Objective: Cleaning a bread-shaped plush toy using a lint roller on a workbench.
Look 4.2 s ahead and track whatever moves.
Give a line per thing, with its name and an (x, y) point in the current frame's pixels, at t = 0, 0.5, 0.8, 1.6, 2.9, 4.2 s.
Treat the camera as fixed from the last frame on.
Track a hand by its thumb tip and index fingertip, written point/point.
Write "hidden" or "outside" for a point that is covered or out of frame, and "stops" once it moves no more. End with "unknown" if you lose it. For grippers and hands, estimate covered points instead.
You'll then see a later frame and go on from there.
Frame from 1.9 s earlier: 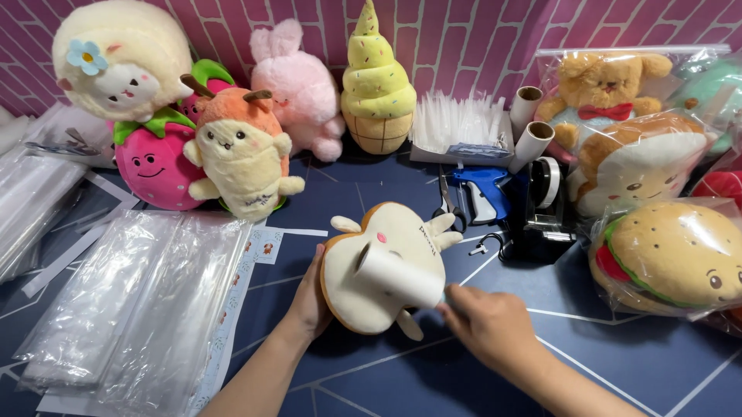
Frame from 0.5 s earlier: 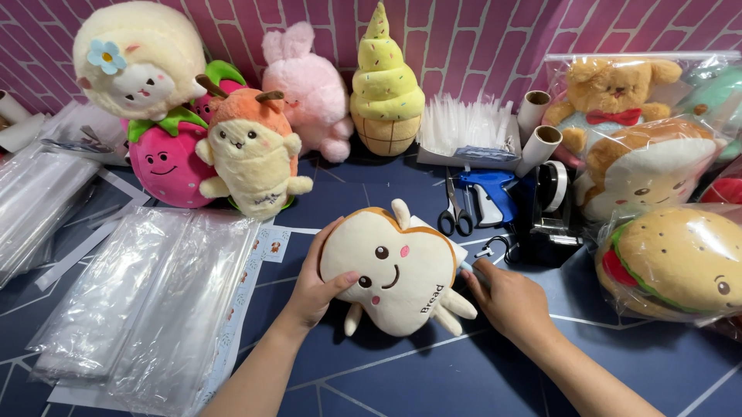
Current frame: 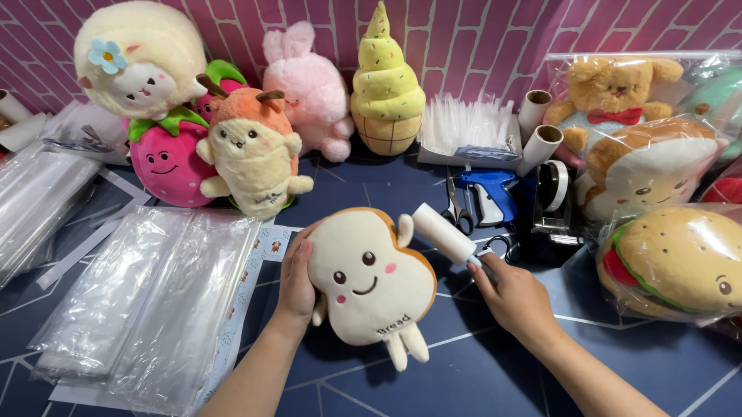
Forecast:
bread-shaped plush toy: (370, 278) (388, 287) (387, 284) (394, 319) (391, 298) (389, 301)
white lint roller with light blue handle: (446, 236) (431, 256) (393, 317) (408, 265) (388, 377) (401, 349)
left hand: (305, 235)/(329, 218) (324, 254)/(368, 243) (326, 247)/(372, 247) (344, 258)/(387, 258) (342, 245)/(386, 259) (347, 260)/(380, 252)
right hand: (473, 268)/(478, 270) (466, 290)/(474, 290) (441, 329)/(450, 321) (452, 301)/(471, 296) (441, 385)/(459, 377) (451, 367)/(471, 365)

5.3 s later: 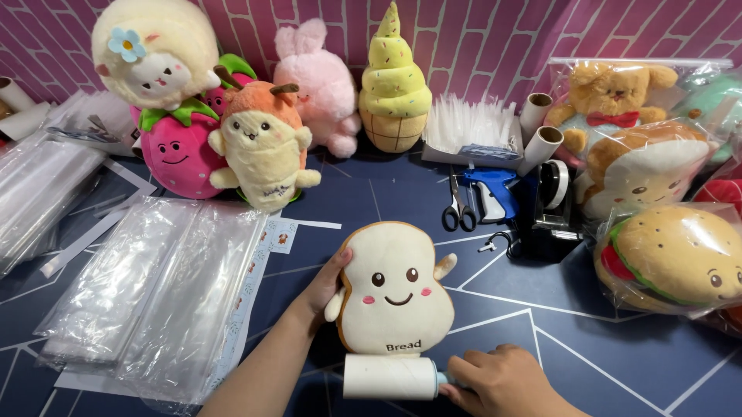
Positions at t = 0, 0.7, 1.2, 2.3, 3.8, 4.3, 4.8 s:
bread-shaped plush toy: (393, 288) (388, 286) (376, 279) (396, 314) (397, 292) (396, 308) (399, 292)
white lint roller with light blue handle: (394, 379) (406, 376) (407, 353) (431, 275) (379, 374) (427, 238) (404, 334)
left hand: (352, 247)/(386, 246) (346, 246)/(377, 250) (328, 245)/(362, 240) (354, 257)/(400, 267) (352, 243)/(380, 240) (357, 242)/(391, 235) (351, 242)/(390, 248)
right hand: (443, 384)/(466, 376) (448, 376)/(471, 369) (450, 357)/(471, 354) (477, 305)/(501, 305) (425, 382)/(453, 371) (464, 276)/(480, 271) (455, 351)/(478, 351)

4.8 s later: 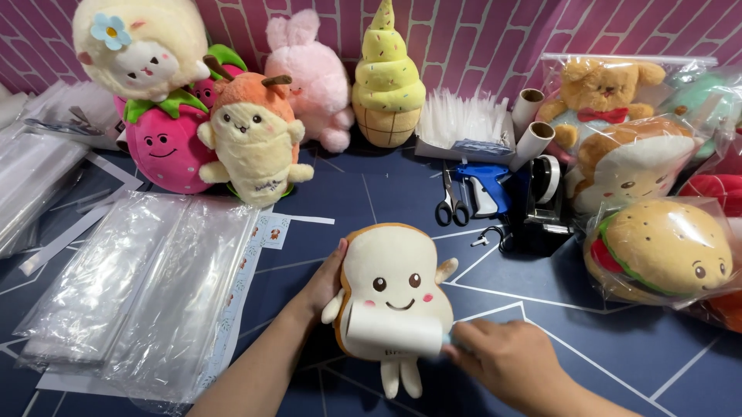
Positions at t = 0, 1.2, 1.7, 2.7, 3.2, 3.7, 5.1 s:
bread-shaped plush toy: (394, 288) (391, 290) (388, 292) (386, 262) (378, 239) (388, 259) (401, 286)
white lint roller with light blue handle: (399, 330) (372, 363) (413, 304) (399, 326) (404, 301) (462, 241) (435, 266)
left hand: (345, 238)/(384, 244) (343, 234)/(387, 238) (349, 257)/(377, 248) (357, 262)/(369, 238) (353, 255)/(362, 234) (353, 269)/(372, 234) (362, 269)/(385, 253)
right hand: (449, 346)/(472, 346) (423, 371)/(451, 361) (454, 329)/(473, 329) (446, 332)/(471, 330) (449, 323)/(474, 326) (490, 281)/(488, 288) (471, 304)/(475, 297)

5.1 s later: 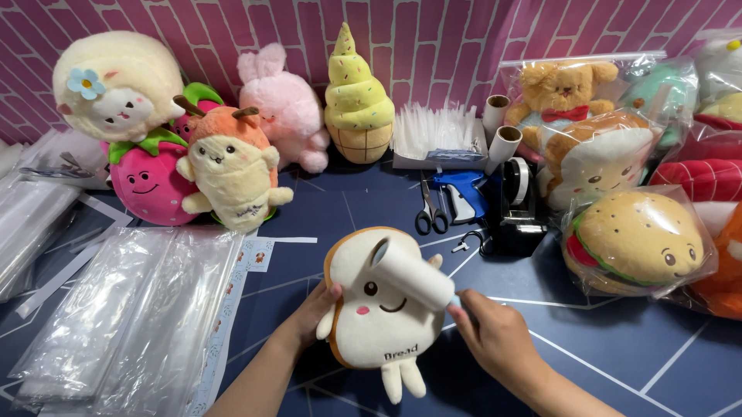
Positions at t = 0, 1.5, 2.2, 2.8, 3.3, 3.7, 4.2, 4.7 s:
bread-shaped plush toy: (381, 299) (371, 281) (367, 287) (368, 283) (359, 280) (360, 280) (372, 312) (373, 303)
white lint roller with light blue handle: (416, 276) (368, 334) (386, 340) (375, 361) (411, 295) (377, 356) (431, 249) (414, 271)
left hand: (338, 285)/(367, 267) (321, 257)/(360, 255) (328, 274)/(363, 268) (327, 268)/(361, 268) (317, 262)/(356, 260) (313, 263)/(350, 258) (339, 291)/(369, 288) (335, 274)/(374, 279)
right hand: (453, 311)/(458, 304) (416, 339)/(436, 331) (430, 342)/(449, 340) (418, 358)/(435, 353) (449, 313)/(463, 320) (419, 354)/(435, 349) (465, 280)/(473, 287) (454, 295)/(467, 301)

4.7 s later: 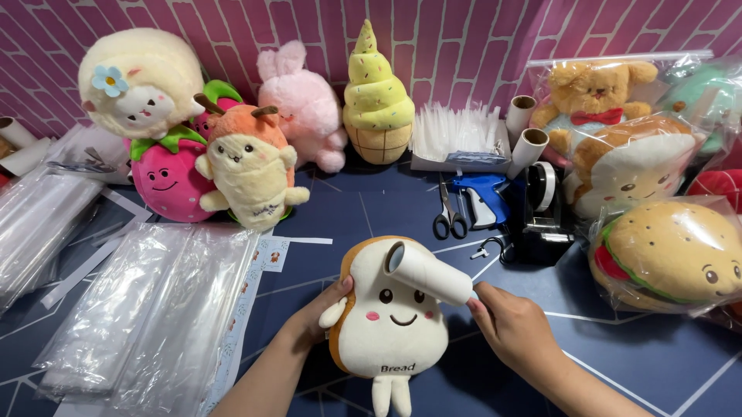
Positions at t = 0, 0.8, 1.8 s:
white lint roller with light blue handle: (431, 276) (451, 248) (456, 250)
left hand: (351, 278)/(390, 283) (339, 281)/(380, 266) (331, 265)/(365, 267)
right hand: (473, 303)/(485, 309) (482, 280)/(488, 299) (489, 289)/(487, 287)

